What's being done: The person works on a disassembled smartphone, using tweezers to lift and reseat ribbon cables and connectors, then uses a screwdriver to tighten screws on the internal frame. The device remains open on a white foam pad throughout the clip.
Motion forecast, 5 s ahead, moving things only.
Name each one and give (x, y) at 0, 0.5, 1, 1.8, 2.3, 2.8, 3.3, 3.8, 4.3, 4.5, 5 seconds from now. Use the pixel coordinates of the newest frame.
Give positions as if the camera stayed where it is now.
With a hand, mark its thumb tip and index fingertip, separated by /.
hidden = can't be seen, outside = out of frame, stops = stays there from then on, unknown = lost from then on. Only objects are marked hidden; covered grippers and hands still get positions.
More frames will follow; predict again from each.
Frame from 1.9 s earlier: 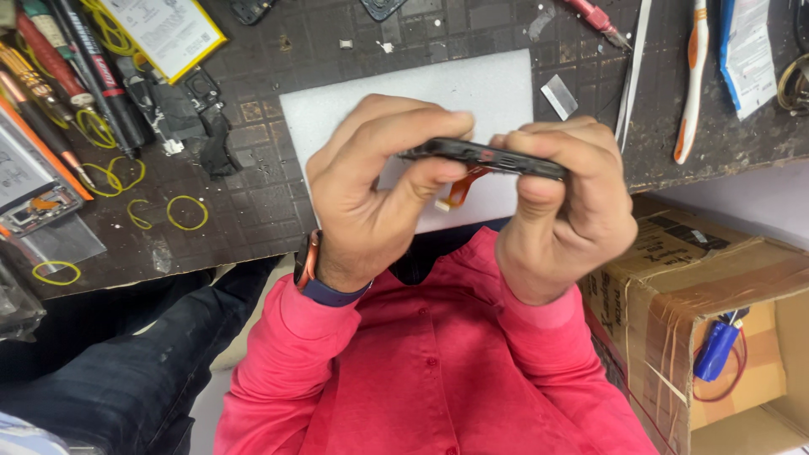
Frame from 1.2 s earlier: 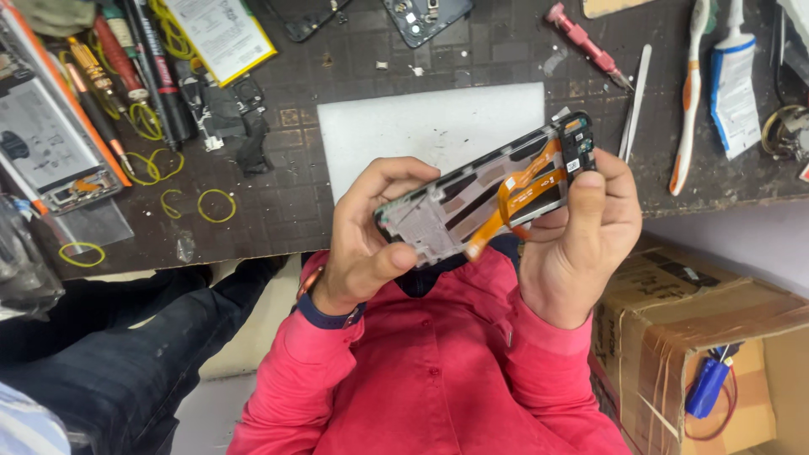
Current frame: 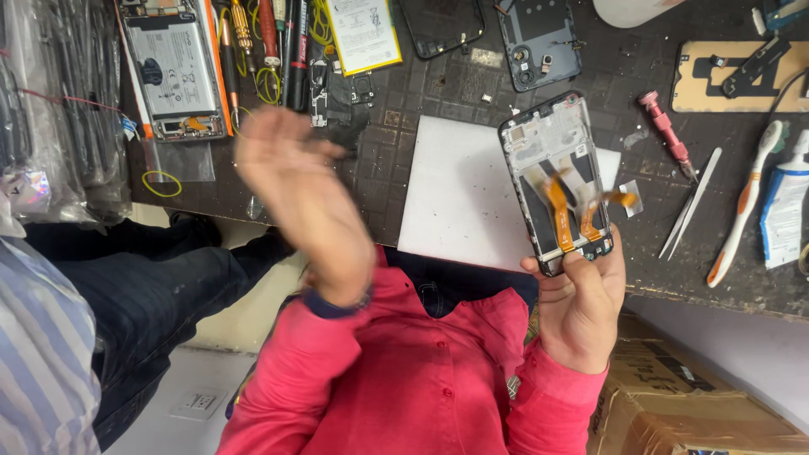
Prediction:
open smartphone frame with orange ribbon cables: (556, 183) (581, 191) (574, 188) (573, 187) (564, 192) (564, 189) (589, 185) (592, 194) (590, 192) (612, 196) (568, 198)
left hand: (308, 163)/(273, 121) (549, 261)/(535, 226) (546, 256)/(543, 230) (552, 274)/(542, 266) (533, 263)/(523, 232) (468, 216)/(429, 169) (556, 266)/(524, 252) (550, 265)/(527, 257) (545, 256)/(526, 250) (536, 251)/(534, 230) (497, 221)/(501, 195)
right hand: (573, 253)/(587, 212) (562, 267)/(587, 220) (584, 256)/(580, 240) (577, 264)/(577, 244) (573, 258)/(563, 219) (575, 252)/(560, 221) (583, 265)/(587, 222) (583, 276)/(580, 228) (578, 276)/(581, 229) (560, 278)/(563, 242) (587, 270)/(619, 256)

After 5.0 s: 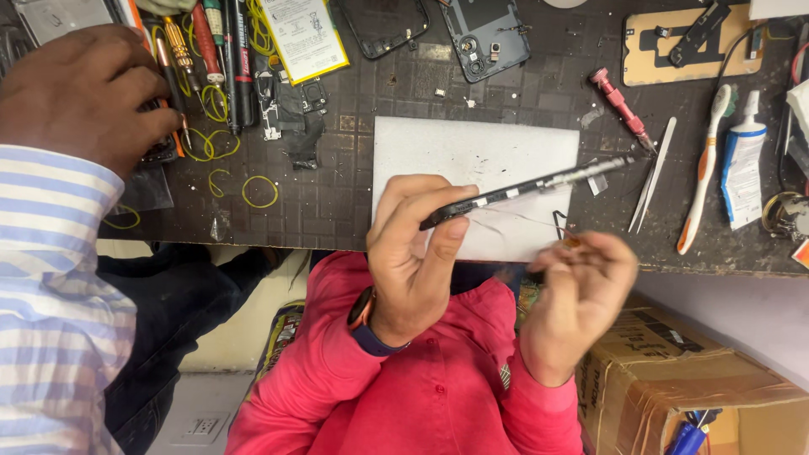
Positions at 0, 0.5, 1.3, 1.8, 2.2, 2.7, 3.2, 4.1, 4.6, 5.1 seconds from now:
open smartphone frame with orange ribbon cables: (528, 190) (509, 249) (554, 233) (555, 229) (551, 218) (565, 218) (574, 207) (499, 207) (495, 184) (482, 181)
left hand: (461, 220)/(462, 193) (506, 256)/(502, 227) (527, 236)/(514, 214) (527, 238)/(514, 207) (526, 223)/(520, 196) (517, 230)/(509, 179) (438, 208)/(437, 166) (419, 185)/(409, 155) (429, 198)/(413, 158) (419, 206)/(410, 158)
right hand: (558, 255)/(588, 238) (500, 241)/(517, 223) (594, 236)/(587, 224) (593, 233)/(593, 213) (591, 227)/(586, 210) (625, 241)/(620, 218) (668, 221)/(660, 204) (569, 212)/(569, 194) (553, 206)/(562, 186) (535, 205)/(562, 174)

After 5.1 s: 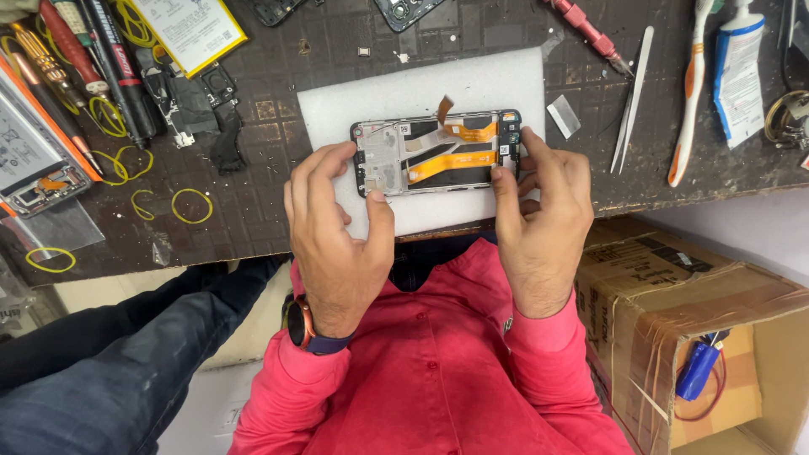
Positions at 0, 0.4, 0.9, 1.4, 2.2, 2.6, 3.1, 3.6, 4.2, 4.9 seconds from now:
pink precision screwdriver: (590, 33) (590, 33) (590, 33) (590, 33) (585, 27) (732, 8) (743, 27) (704, 30) (695, 29) (696, 29)
left hand: (370, 196)/(347, 144) (412, 208)/(345, 125) (423, 201)/(366, 120) (416, 205)/(361, 124) (418, 205)/(356, 118) (420, 202)/(359, 118) (409, 202)/(356, 121) (211, 164)/(196, 137) (250, 177)/(236, 160) (279, 170)/(273, 165)
right hand: (501, 170)/(526, 130) (499, 174)/(527, 134) (497, 196)/(511, 149) (495, 197)/(513, 151) (576, 61)/(595, 25) (686, 28)/(699, 17) (746, 38)/(743, 20) (727, 38)/(703, 33) (724, 33)/(687, 42) (720, 35)/(695, 39)

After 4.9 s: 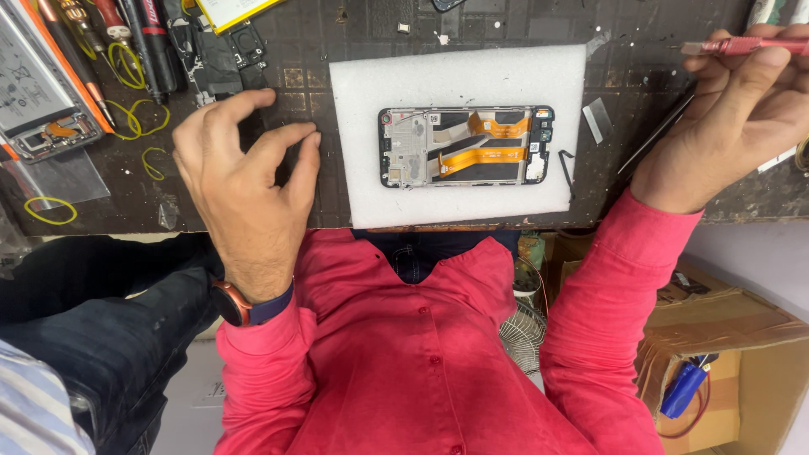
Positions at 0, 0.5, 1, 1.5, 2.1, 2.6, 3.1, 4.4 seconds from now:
pink precision screwdriver: (753, 47) (766, 47) (777, 52) (776, 140) (639, 327) (618, 328) (660, 317) (599, 187)
left hand: (308, 145)/(303, 139) (297, 139)/(290, 140) (346, 202)/(344, 193) (429, 248)/(450, 268) (477, 244)/(479, 271) (472, 240)/(476, 259) (474, 253)/(494, 238) (491, 159)/(533, 149)
right hand: (777, 56)/(749, 57) (784, 59)/(770, 53) (779, 51)/(791, 49) (766, 141)/(790, 122) (522, 294)/(761, 342) (538, 323)/(620, 275) (567, 274)/(762, 346) (553, 169)/(666, 189)

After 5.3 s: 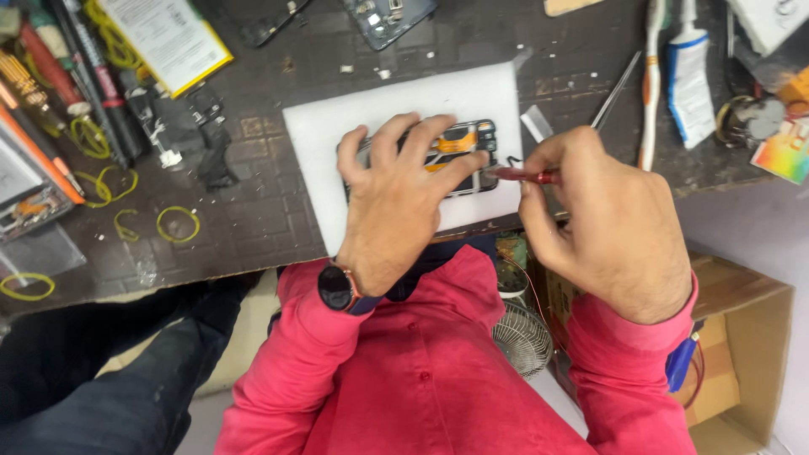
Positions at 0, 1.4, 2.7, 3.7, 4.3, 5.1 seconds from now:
pink precision screwdriver: (528, 176) (537, 172) (529, 174) (521, 201) (527, 211) (526, 211)
left hand: (427, 181)/(480, 160) (430, 183)/(486, 154) (428, 183)/(485, 150) (458, 303)/(451, 306) (349, 85)/(330, 50) (353, 16)/(339, 25)
right hand: (523, 181)/(550, 164) (520, 177)/(563, 170) (516, 182)/(544, 164) (503, 202)/(510, 188) (505, 211)/(520, 204) (499, 203)/(517, 200)

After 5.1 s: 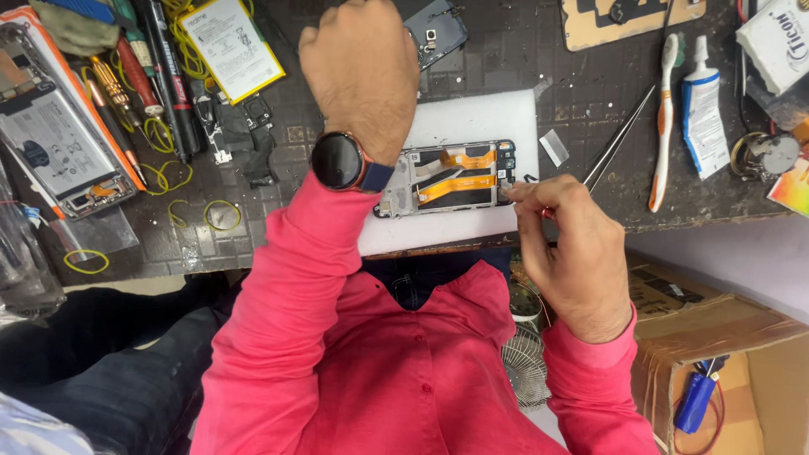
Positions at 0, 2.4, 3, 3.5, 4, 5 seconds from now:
pink precision screwdriver: (544, 209) (555, 206) (651, 103) (606, 61) (582, 79) (582, 79)
white and blue glue tube: (704, 116) (704, 116) (704, 116) (704, 116) (692, 94) (663, 138)
right hand: (518, 202)/(536, 197) (526, 193)/(558, 185) (644, 100)/(644, 88) (578, 111)/(583, 57) (672, 105)/(700, 75) (642, 111)/(643, 109)

